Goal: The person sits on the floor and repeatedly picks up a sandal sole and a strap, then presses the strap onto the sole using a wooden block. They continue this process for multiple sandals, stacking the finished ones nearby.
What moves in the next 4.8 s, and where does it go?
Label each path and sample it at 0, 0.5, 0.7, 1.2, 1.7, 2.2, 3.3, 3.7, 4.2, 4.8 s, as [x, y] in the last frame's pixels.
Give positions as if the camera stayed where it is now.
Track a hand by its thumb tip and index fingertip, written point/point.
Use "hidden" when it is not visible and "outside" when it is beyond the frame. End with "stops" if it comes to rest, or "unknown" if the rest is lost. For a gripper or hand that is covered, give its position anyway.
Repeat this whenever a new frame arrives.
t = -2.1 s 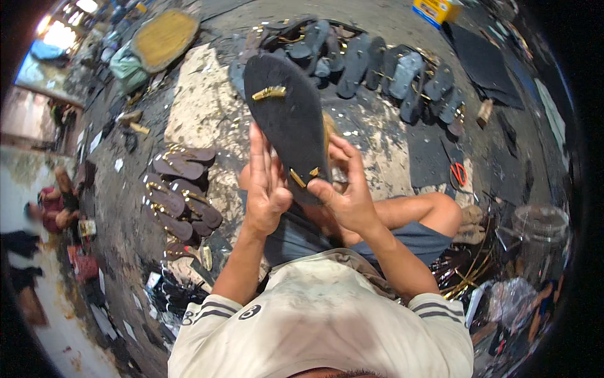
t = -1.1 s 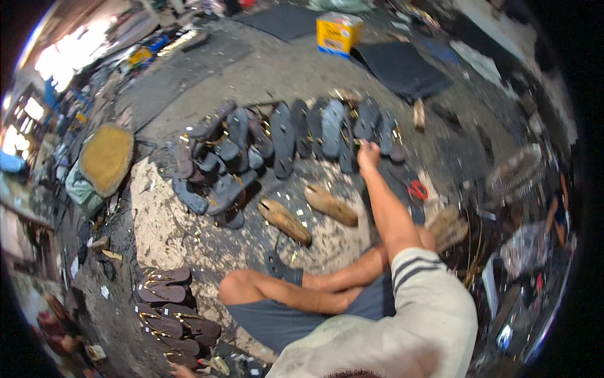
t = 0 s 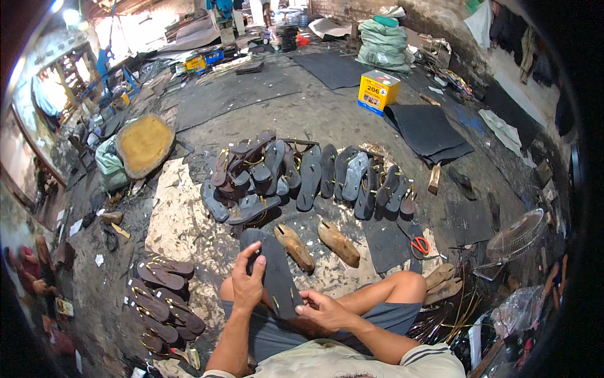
brown sandal with gold strap: [272, 272] [300, 328] [301, 325] [296, 269] [254, 262] [235, 241] [288, 314] [288, 324] [279, 320] [274, 320]
wooden shoe last: [339, 243] [339, 243] [339, 243] [339, 243] [333, 239] [272, 273] [277, 324] [273, 332] [290, 325] [287, 326]
left hand: [266, 261]/[259, 245] [298, 315]/[294, 306] [294, 305]/[288, 289] [305, 303]/[287, 270] [256, 276]/[256, 271] [239, 268]/[237, 254] [257, 325]/[251, 312] [251, 340]/[248, 325] [261, 327]/[269, 313] [264, 355]/[270, 345]
right hand: [300, 307]/[297, 294] [300, 308]/[295, 299] [303, 305]/[296, 296] [312, 251]/[308, 242] [335, 245]/[338, 236] [297, 302]/[301, 275] [299, 316]/[288, 308] [308, 333]/[303, 347] [302, 275]/[282, 284] [293, 277]/[274, 287]

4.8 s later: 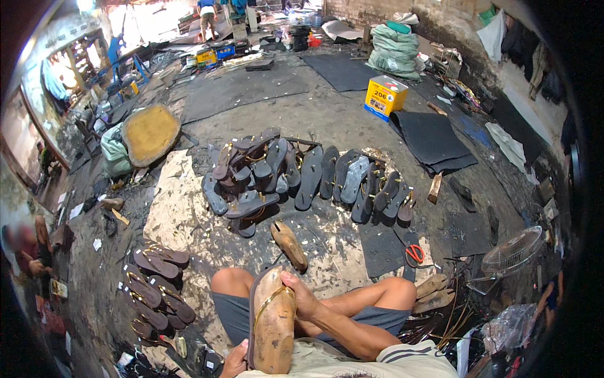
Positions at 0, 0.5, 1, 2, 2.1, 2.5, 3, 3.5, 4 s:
brown sandal with gold strap: [261, 314] [283, 308] [269, 250] [264, 243] [239, 246] [163, 270] [137, 337] [140, 328] [140, 328]
brown sandal with gold strap: [354, 179] [354, 179] [354, 179] [354, 179] [354, 179] [354, 179] [354, 179] [347, 171] [280, 298]
wooden shoe last: [274, 321] [272, 320] [256, 275] [250, 262] [270, 256] [251, 274] [336, 243] stops
left hand: [249, 348]/[256, 338] [268, 334]/[248, 292] [234, 270]/[250, 234] [271, 292]/[245, 250] [245, 291]/[226, 248] [153, 271]/[167, 257] [117, 327]/[119, 334] [148, 277]/[145, 268] [280, 289]/[278, 274]
right hand: [283, 273]/[265, 281] [270, 270]/[263, 271] [295, 298]/[266, 279] [274, 280]/[281, 256] [261, 293]/[280, 256] [271, 286]/[274, 273] [339, 219]/[344, 218] [346, 183]/[343, 186] [299, 301]/[294, 290]

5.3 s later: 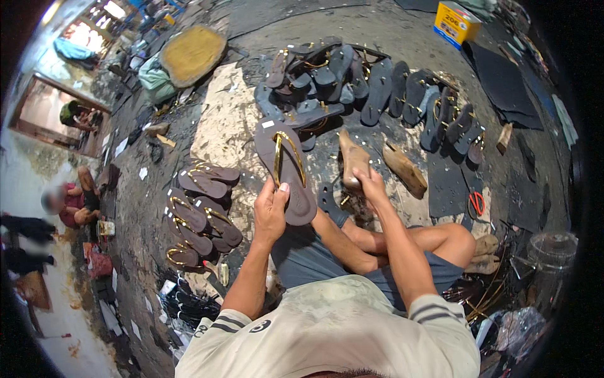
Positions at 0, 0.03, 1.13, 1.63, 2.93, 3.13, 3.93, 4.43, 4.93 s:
brown sandal with gold strap: [286, 172] [279, 172] [281, 173] [331, 243] [315, 240] [311, 240] [311, 196] [322, 168] [333, 165]
wooden shoe last: [354, 163] [350, 157] [296, 173] [313, 245] [331, 253] [327, 253] [301, 219] [304, 193] [311, 183]
left hand: [283, 188]/[285, 179] [278, 186]/[280, 177] [289, 180]/[265, 152] [299, 249]/[289, 219] [298, 253]/[329, 253] [293, 264]/[318, 260] [274, 252]/[269, 177] [291, 191]/[299, 157] [326, 209]/[313, 174]
right hand: [350, 174]/[354, 166] [353, 171]/[352, 165] [308, 223]/[323, 189] [345, 216]/[333, 196] [346, 198]/[323, 205] [341, 197]/[318, 203] [341, 230]/[316, 211] [350, 219]/[339, 188] [339, 210]/[349, 187]

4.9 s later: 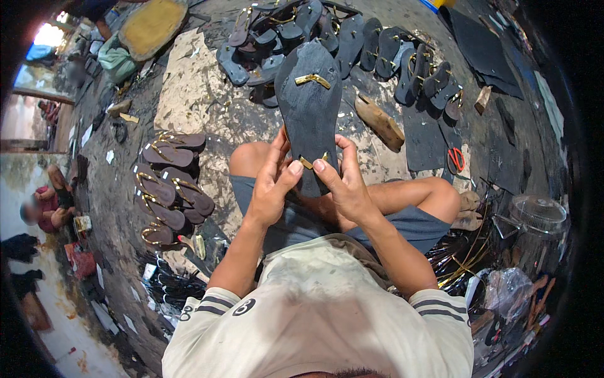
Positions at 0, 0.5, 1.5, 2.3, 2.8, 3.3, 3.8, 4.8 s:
brown sandal with gold strap: [309, 113] [254, 125] [158, 227] stops
brown sandal with gold strap: [348, 45] [348, 45] [350, 43] [297, 128] [325, 219] [336, 145] [272, 110] [242, 133]
wooden shoe last: [379, 122] [379, 122] [379, 122] [379, 122] [379, 122] [379, 122] [375, 118] [281, 142]
wooden shoe last: [287, 135] [297, 123] [336, 116] stops
left hand: [303, 162]/[286, 125] [235, 167]/[231, 114] [144, 223]/[137, 221] [284, 121]/[278, 101] [313, 195]/[309, 181] [343, 196]/[324, 146] [272, 131]/[272, 125] [184, 90]/[219, 57]
right hand: [317, 162]/[326, 138] [294, 177]/[319, 129] [338, 74]/[355, 71] [324, 182]/[322, 169] [324, 188]/[318, 178] [344, 133]/[340, 128] [377, 132]/[388, 116] [300, 196]/[327, 155]

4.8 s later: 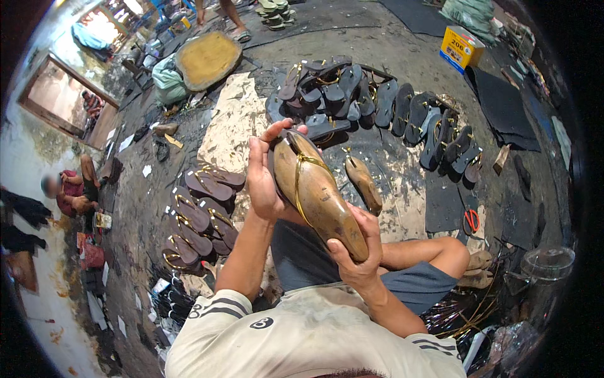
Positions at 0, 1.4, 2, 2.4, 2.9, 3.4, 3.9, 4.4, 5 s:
brown sandal with gold strap: [300, 184] [325, 251] [365, 179] [361, 174] [324, 174] [178, 204] [174, 248] stops
brown sandal with gold strap: [431, 143] [431, 143] [431, 143] [431, 143] [431, 143] [431, 143] [439, 141] [428, 108] [353, 257]
wooden shoe last: [319, 196] [309, 263] [325, 235] [336, 214] [351, 185] [360, 171] [398, 180] stops
left hand: [248, 138]/[281, 118] [288, 273]/[288, 237] [339, 205]/[339, 171] [360, 232]/[342, 182] [313, 216]/[298, 159] [158, 205]/[162, 200] [169, 236]/[162, 241] [230, 180]/[226, 168] [341, 252]/[343, 232]
right hand: [328, 241]/[355, 210] [342, 274]/[331, 287] [378, 232]/[375, 200] [363, 218]/[371, 196] [343, 222]/[373, 188] [366, 190]/[376, 175] [437, 154]/[440, 160] [413, 141]/[405, 145] [350, 239]/[347, 223]

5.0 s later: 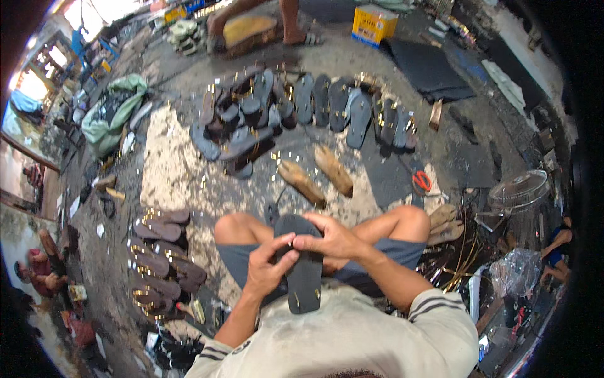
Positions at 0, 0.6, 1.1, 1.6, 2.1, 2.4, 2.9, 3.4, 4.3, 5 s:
brown sandal with gold strap: [300, 263] [292, 208] [236, 190] [216, 174] [219, 203] [228, 197] [286, 258] [253, 227] [268, 196] [180, 230]
wooden shoe last: [333, 170] [333, 170] [316, 161] [262, 201] [247, 207] [243, 193] [272, 267] [252, 254] hidden [245, 217]
left hand: [295, 257]/[291, 238] [312, 245]/[282, 205] [240, 202]/[242, 198] [226, 216]/[225, 195] [180, 174]/[195, 149] [260, 206]/[215, 186] [256, 289]/[248, 251] [234, 282]/[225, 226] [290, 238]/[265, 201] [152, 230]/[161, 219]
right hand: [297, 244]/[291, 229] [296, 194]/[295, 185] [321, 173]/[324, 164] [286, 238]/[295, 203] [271, 251]/[285, 217] [260, 236]/[266, 201] [300, 266]/[293, 279] [316, 251]/[291, 263] [299, 229]/[293, 207] [269, 230]/[269, 210]

